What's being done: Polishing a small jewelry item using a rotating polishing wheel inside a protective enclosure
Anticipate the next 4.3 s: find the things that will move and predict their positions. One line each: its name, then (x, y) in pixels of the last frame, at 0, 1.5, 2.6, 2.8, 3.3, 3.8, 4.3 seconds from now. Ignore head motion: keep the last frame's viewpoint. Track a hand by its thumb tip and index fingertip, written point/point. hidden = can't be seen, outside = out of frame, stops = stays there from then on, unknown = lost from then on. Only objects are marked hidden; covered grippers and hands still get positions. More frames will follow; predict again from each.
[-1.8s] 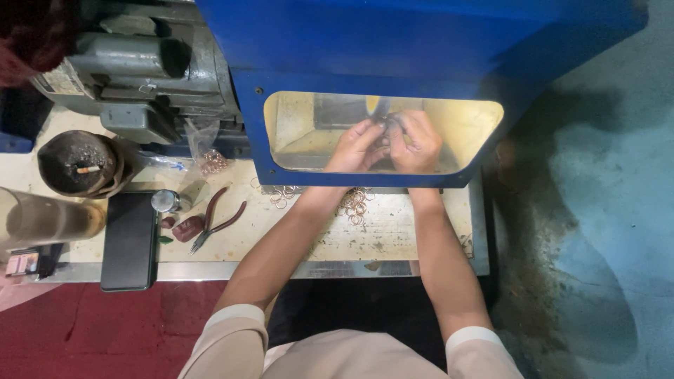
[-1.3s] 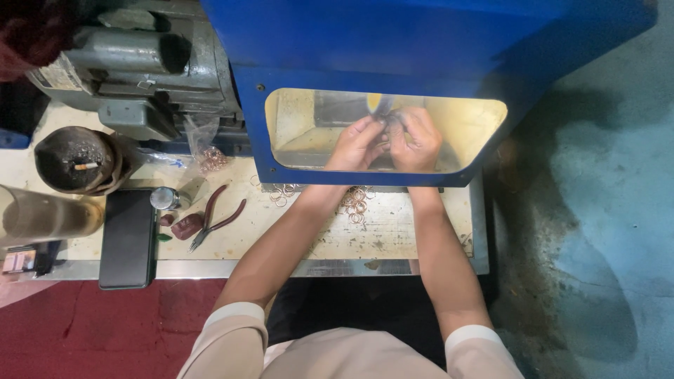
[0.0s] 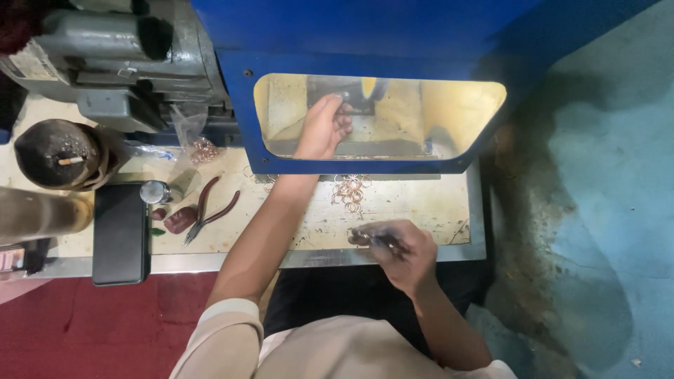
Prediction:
small metal ring: (360, 238) (365, 189) (364, 102) stops
left hand: (339, 98)/(342, 97) (351, 101)/(355, 98) (360, 101)/(363, 95) (363, 102)/(366, 96) (352, 102)/(357, 97) (364, 101)/(364, 95) (364, 100)/(365, 96)
right hand: (365, 238)/(372, 236) (364, 182)/(359, 183) (367, 101)/(366, 105) (371, 105)/(366, 113) (362, 107)/(363, 105) (370, 106)/(370, 102) (370, 105)/(368, 110)

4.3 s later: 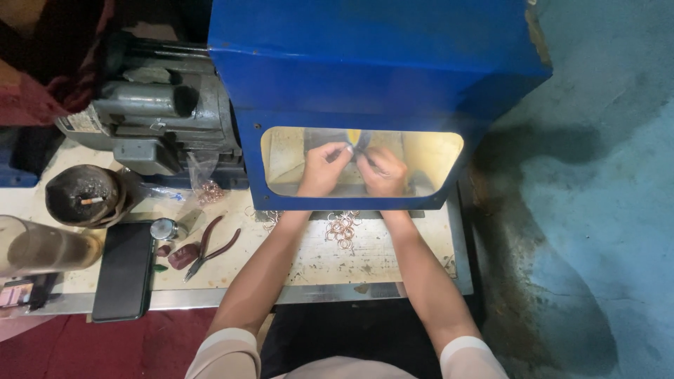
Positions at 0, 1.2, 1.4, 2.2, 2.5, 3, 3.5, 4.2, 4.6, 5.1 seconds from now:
right hand: (358, 152)/(356, 157) (363, 156)/(363, 156) (362, 157)/(361, 155) (360, 151)/(357, 155) (359, 151)/(353, 155) (348, 163)/(349, 159) (352, 155)/(351, 156) (351, 153)/(354, 156) (355, 158)/(355, 157) (351, 151)/(350, 153)

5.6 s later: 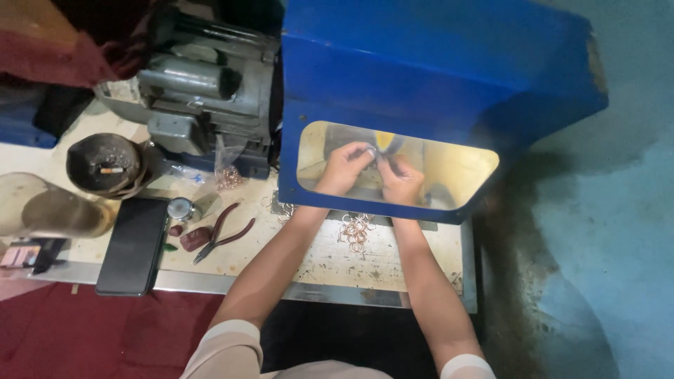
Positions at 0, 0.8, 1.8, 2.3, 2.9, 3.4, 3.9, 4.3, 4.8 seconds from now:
small metal ring: (376, 154) (379, 155) hidden hidden hidden (375, 239) (379, 257) (388, 272) (396, 282)
left hand: (375, 153)/(374, 147) (378, 154)/(380, 149) (330, 132)/(331, 130) (337, 135)/(335, 132) stops
right hand: (377, 154)/(375, 158) (382, 159)/(381, 161) (342, 195)/(343, 192) (371, 223)/(380, 220) (376, 222)/(381, 211) (377, 235)/(374, 239) (371, 266)/(367, 261) (374, 287)/(381, 278) (381, 292)/(385, 289)

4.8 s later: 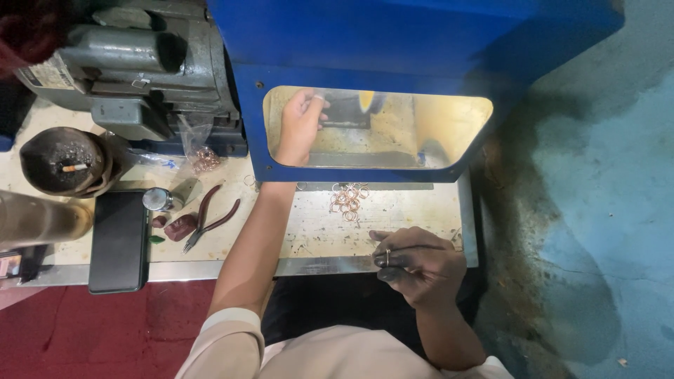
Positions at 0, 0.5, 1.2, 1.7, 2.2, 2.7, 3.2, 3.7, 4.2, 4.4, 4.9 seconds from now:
small metal ring: (388, 257) (389, 264) (391, 263) (390, 263) (388, 263) (387, 263) (388, 262) (386, 260) (348, 199) (362, 124) (361, 120)
left hand: (319, 99)/(320, 93) (318, 98)/(325, 100) (317, 97)/(324, 99) (317, 98)/(324, 100) (317, 97)/(324, 101) (317, 98)/(324, 101) (317, 97)/(325, 99) (317, 96)/(324, 98) (328, 99)/(332, 94) (349, 111)/(354, 109) (359, 113)/(362, 110)
right hand: (372, 271)/(377, 264) (378, 283)/(381, 265) (378, 281)/(381, 269) (377, 279)/(378, 265) (376, 279)/(377, 263) (375, 277)/(376, 263) (375, 277)/(376, 263) (374, 273)/(375, 259) (346, 191)/(343, 193) (363, 126)/(366, 124) (360, 124)/(361, 126)

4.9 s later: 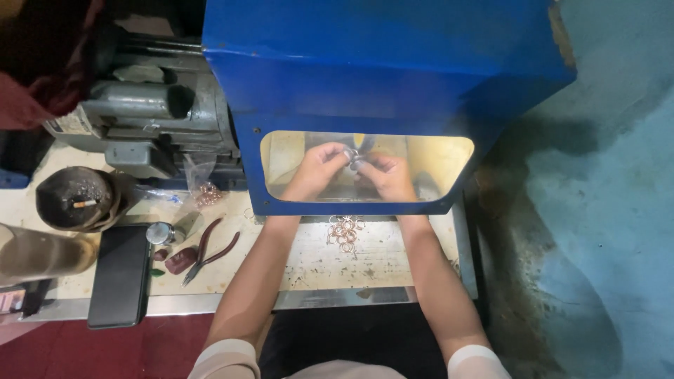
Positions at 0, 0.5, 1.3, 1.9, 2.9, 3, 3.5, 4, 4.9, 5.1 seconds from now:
left hand: (351, 151)/(355, 147) (357, 148)/(359, 144) (352, 155)/(350, 147) (337, 145)/(332, 138) (332, 141)/(330, 139) (332, 142)/(331, 139) (350, 155)/(348, 154) (357, 149)/(358, 142) (356, 148)/(356, 142) (364, 157)/(362, 149)
right hand: (353, 161)/(354, 162) (364, 150)/(362, 150) (352, 158)/(352, 155) (343, 218)/(342, 206) (319, 222)/(324, 207) (320, 219)/(327, 205) (348, 161)/(354, 156) (359, 154)/(361, 152) (357, 151)/(361, 150) (361, 153)/(366, 153)

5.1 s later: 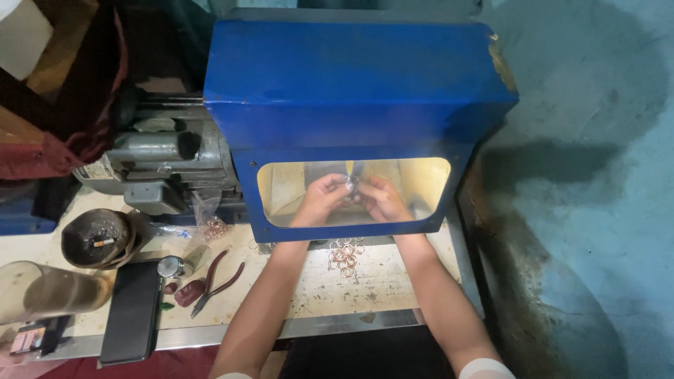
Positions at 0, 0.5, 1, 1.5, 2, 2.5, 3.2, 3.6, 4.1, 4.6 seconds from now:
left hand: (356, 187)/(354, 180) (345, 179)/(344, 174) (348, 185)/(350, 182) (352, 184)/(356, 179) (345, 180)/(347, 177) (349, 184)/(350, 180) (345, 180)/(346, 175) (343, 192)/(350, 190) (342, 182)/(341, 179) (345, 186)/(344, 176)

